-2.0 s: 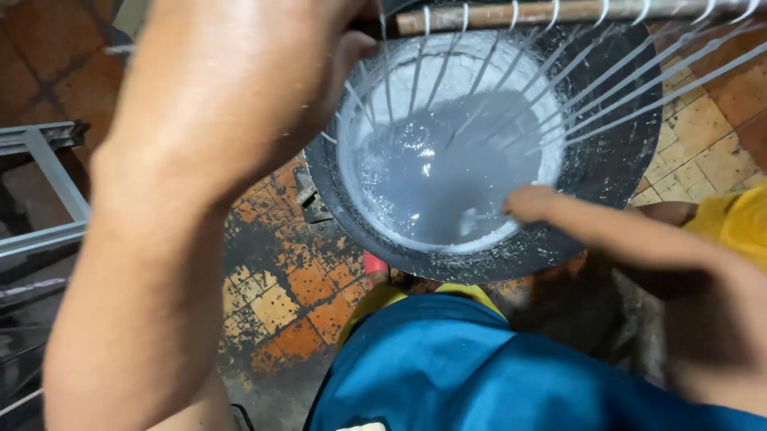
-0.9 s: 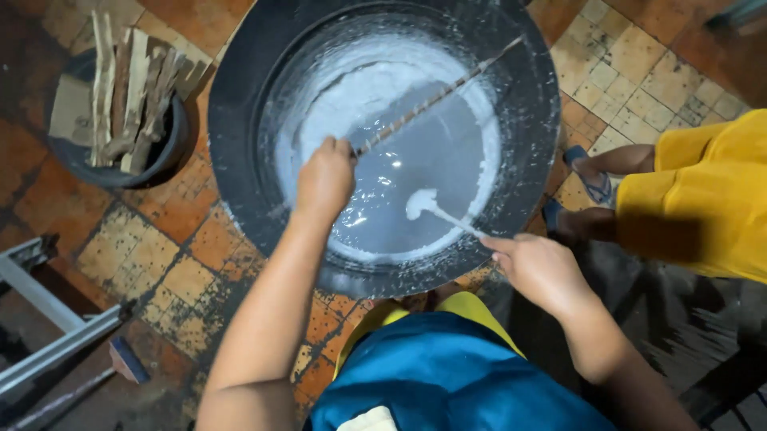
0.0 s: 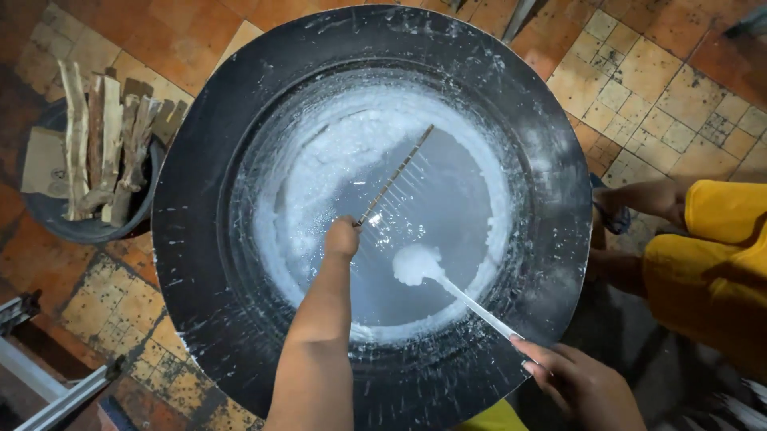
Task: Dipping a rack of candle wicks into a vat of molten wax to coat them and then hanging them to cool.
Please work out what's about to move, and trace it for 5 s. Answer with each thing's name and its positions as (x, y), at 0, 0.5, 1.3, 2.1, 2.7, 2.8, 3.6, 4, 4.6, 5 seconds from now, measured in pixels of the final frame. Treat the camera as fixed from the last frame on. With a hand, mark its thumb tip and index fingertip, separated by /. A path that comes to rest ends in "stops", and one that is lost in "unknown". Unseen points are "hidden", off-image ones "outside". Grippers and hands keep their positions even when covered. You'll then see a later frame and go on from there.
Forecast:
wooden rod with hanging candle wicks: (379, 199) (375, 203) (239, 116) (275, 232) (242, 261) (242, 264) (264, 265) (283, 255) (398, 249) (391, 219)
wax-coated metal ladle: (470, 303) (495, 294) (505, 245) (442, 199) (475, 234) (455, 244) (440, 291) (349, 305) (459, 364) (468, 340)
left hand: (358, 226)/(358, 229) (348, 234)/(350, 231) (190, 179)/(147, 169) (213, 314)/(200, 307) (189, 332)/(170, 329) (191, 331)/(173, 330) (213, 318)/(204, 316) (239, 302)/(225, 304) (359, 295)/(351, 288) (371, 244)/(368, 242)
right hand: (531, 370)/(516, 340) (536, 365)/(543, 324) (556, 293)/(547, 266) (462, 207)/(461, 210) (487, 226)/(493, 228) (470, 241)/(477, 244) (467, 294)/(472, 297) (390, 315)/(382, 317) (523, 418)/(498, 389) (527, 395)/(504, 362)

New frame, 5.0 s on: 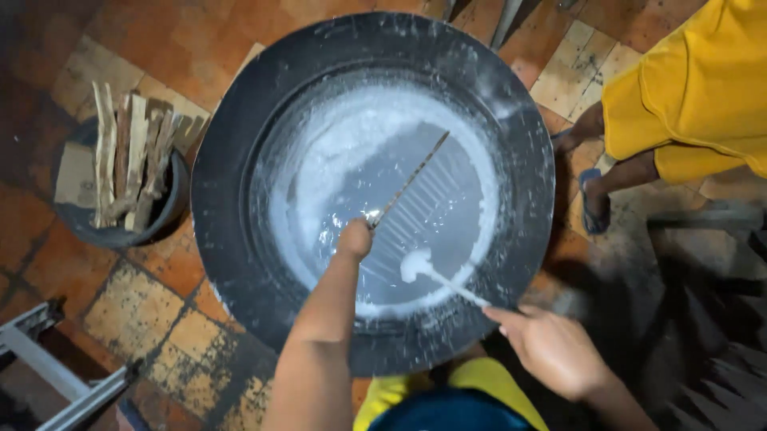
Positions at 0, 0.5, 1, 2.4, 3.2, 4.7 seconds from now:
wooden rod with hanging candle wicks: (389, 206) (385, 201) (374, 180) (330, 172) (387, 206) (312, 114)
wax-coated metal ladle: (455, 289) (452, 278) (470, 281) (560, 274) (581, 241) (566, 229)
left hand: (372, 229)/(370, 228) (370, 227)/(369, 227) (342, 208)/(341, 206) (284, 213)/(285, 201) (368, 226)/(368, 227) (237, 159)/(230, 149)
right hand: (506, 328)/(487, 306) (505, 321)/(484, 299) (525, 338)/(506, 307) (583, 359)/(567, 318) (587, 326)/(579, 294) (613, 304)/(600, 269)

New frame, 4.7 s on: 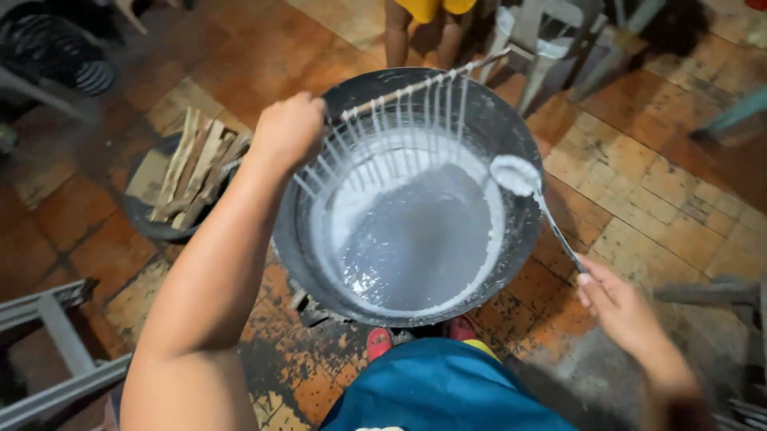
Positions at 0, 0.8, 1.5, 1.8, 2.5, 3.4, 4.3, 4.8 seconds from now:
wooden rod with hanging candle wicks: (374, 104) (346, 125) (330, 127) (339, 140) (356, 142) (376, 116) (418, 209) (407, 217)
wax-coated metal ladle: (549, 219) (473, 231) (467, 207) (447, 247) (452, 253) (434, 251) (502, 252) (496, 228)
left hand: (320, 124)/(315, 119) (305, 164)/(298, 158) (290, 161)/(287, 158) (299, 175)/(295, 169) (324, 169)/(314, 166) (330, 155)/(328, 151) (393, 232)/(391, 232) (389, 234)/(391, 238)
right hand: (583, 277)/(576, 255) (482, 225)/(487, 226) (489, 209)/(490, 214) (463, 247)/(469, 252) (476, 262)/(479, 264) (461, 268)/(451, 252) (519, 311)/(522, 286) (511, 284)/(512, 267)

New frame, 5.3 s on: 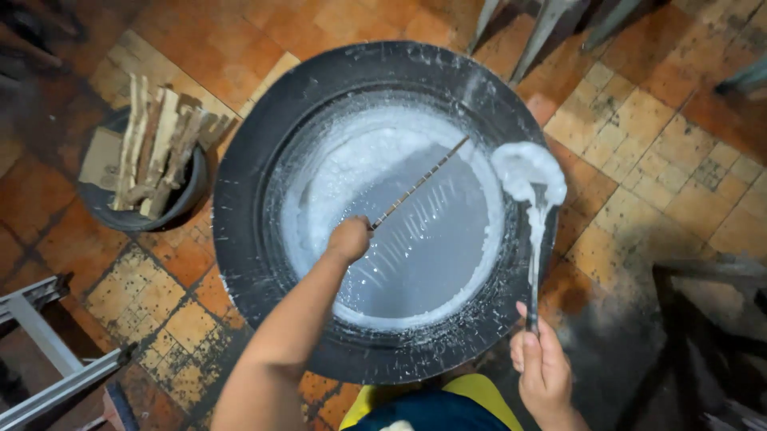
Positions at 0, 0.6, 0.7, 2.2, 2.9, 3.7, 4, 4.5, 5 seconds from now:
wooden rod with hanging candle wicks: (393, 208) (318, 149) (305, 153) (385, 250) (378, 225) (377, 265) (390, 256) (396, 256) (395, 260)
wax-coated metal ladle: (536, 245) (613, 134) (617, 118) (604, 118) (613, 113) (609, 116) (604, 111) (594, 120) (589, 125)
left hand: (370, 234)/(368, 232) (255, 195)/(240, 174) (230, 202)/(220, 186) (347, 283)/(338, 261) (166, 338)/(170, 321) (247, 326)/(242, 305) (288, 309)/(284, 292) (320, 299)/(307, 279) (331, 298)/(326, 289)
right hand: (529, 337)/(522, 305) (609, 223)/(595, 187) (632, 181)/(592, 163) (621, 163)/(572, 218) (633, 159)/(599, 213) (634, 154)/(616, 210) (630, 154)/(613, 209) (623, 161)/(598, 214) (617, 165)/(592, 217)

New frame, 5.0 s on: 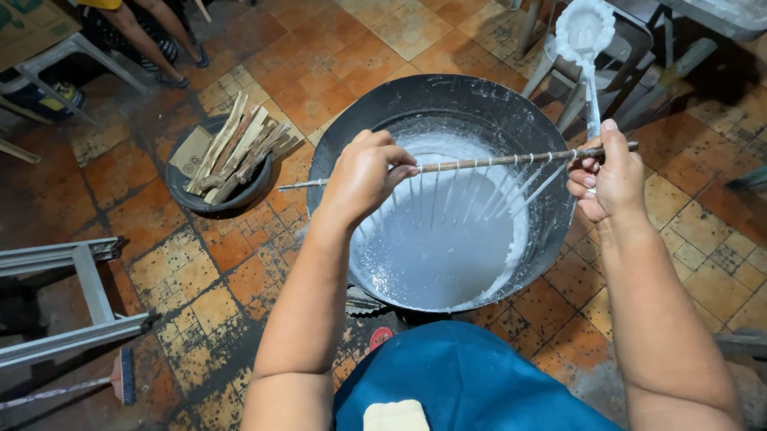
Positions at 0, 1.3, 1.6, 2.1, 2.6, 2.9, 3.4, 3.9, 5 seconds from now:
wooden rod with hanging candle wicks: (458, 165) (418, 119) (413, 130) (410, 124) (405, 137) (403, 137) (414, 152) (448, 179) (437, 193)
wax-coated metal ladle: (591, 93) (497, 236) (489, 241) (505, 207) (436, 232) (463, 235) (393, 261) (466, 265) (488, 260)
left hand: (416, 173)/(413, 169) (375, 139)/(363, 135) (376, 149)/(368, 146) (366, 146)/(363, 138) (370, 159)/(361, 154) (368, 157)/(359, 155) (385, 164)/(376, 164) (419, 195)/(412, 189) (417, 202)/(414, 204)
right hand: (608, 121)/(591, 157) (519, 226)/(512, 228) (511, 232)/(509, 232) (518, 209)/(521, 213) (468, 241)/(450, 241) (495, 236)/(476, 238) (422, 268)/(404, 265) (496, 288)/(498, 290) (529, 294)/(514, 282)

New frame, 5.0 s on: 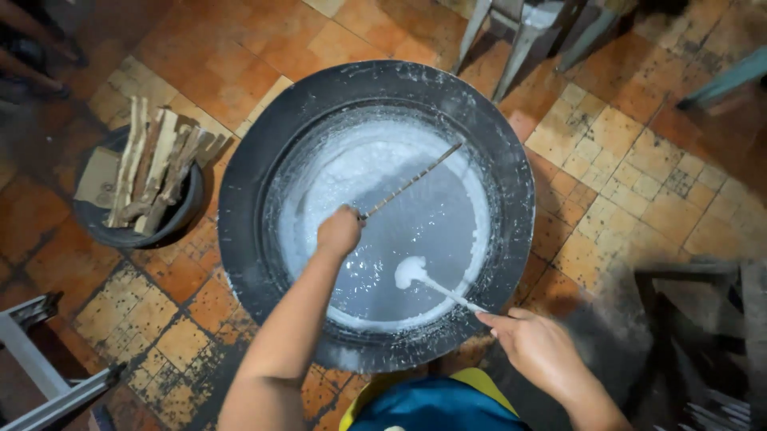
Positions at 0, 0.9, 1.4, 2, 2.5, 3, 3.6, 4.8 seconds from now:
wooden rod with hanging candle wicks: (381, 205) (285, 63) (354, 169) (390, 212) (385, 204) (336, 145) (298, 211) (324, 190)
wax-coated metal ladle: (448, 293) (466, 263) (526, 192) (523, 193) (536, 182) (567, 98) (548, 71) (563, 85)
left hand: (361, 221)/(359, 222) (248, 89)/(224, 82) (318, 182)/(312, 180) (374, 222)/(371, 221) (367, 218)/(361, 215) (289, 169)/(284, 156) (248, 247)/(246, 219) (269, 225)/(262, 193)
right hand: (497, 331)/(480, 314) (506, 329)/(501, 309) (510, 271)/(501, 262) (499, 263)/(493, 256) (506, 258)/(515, 233) (547, 159)/(518, 167) (564, 119)/(540, 192) (565, 128)/(557, 176)

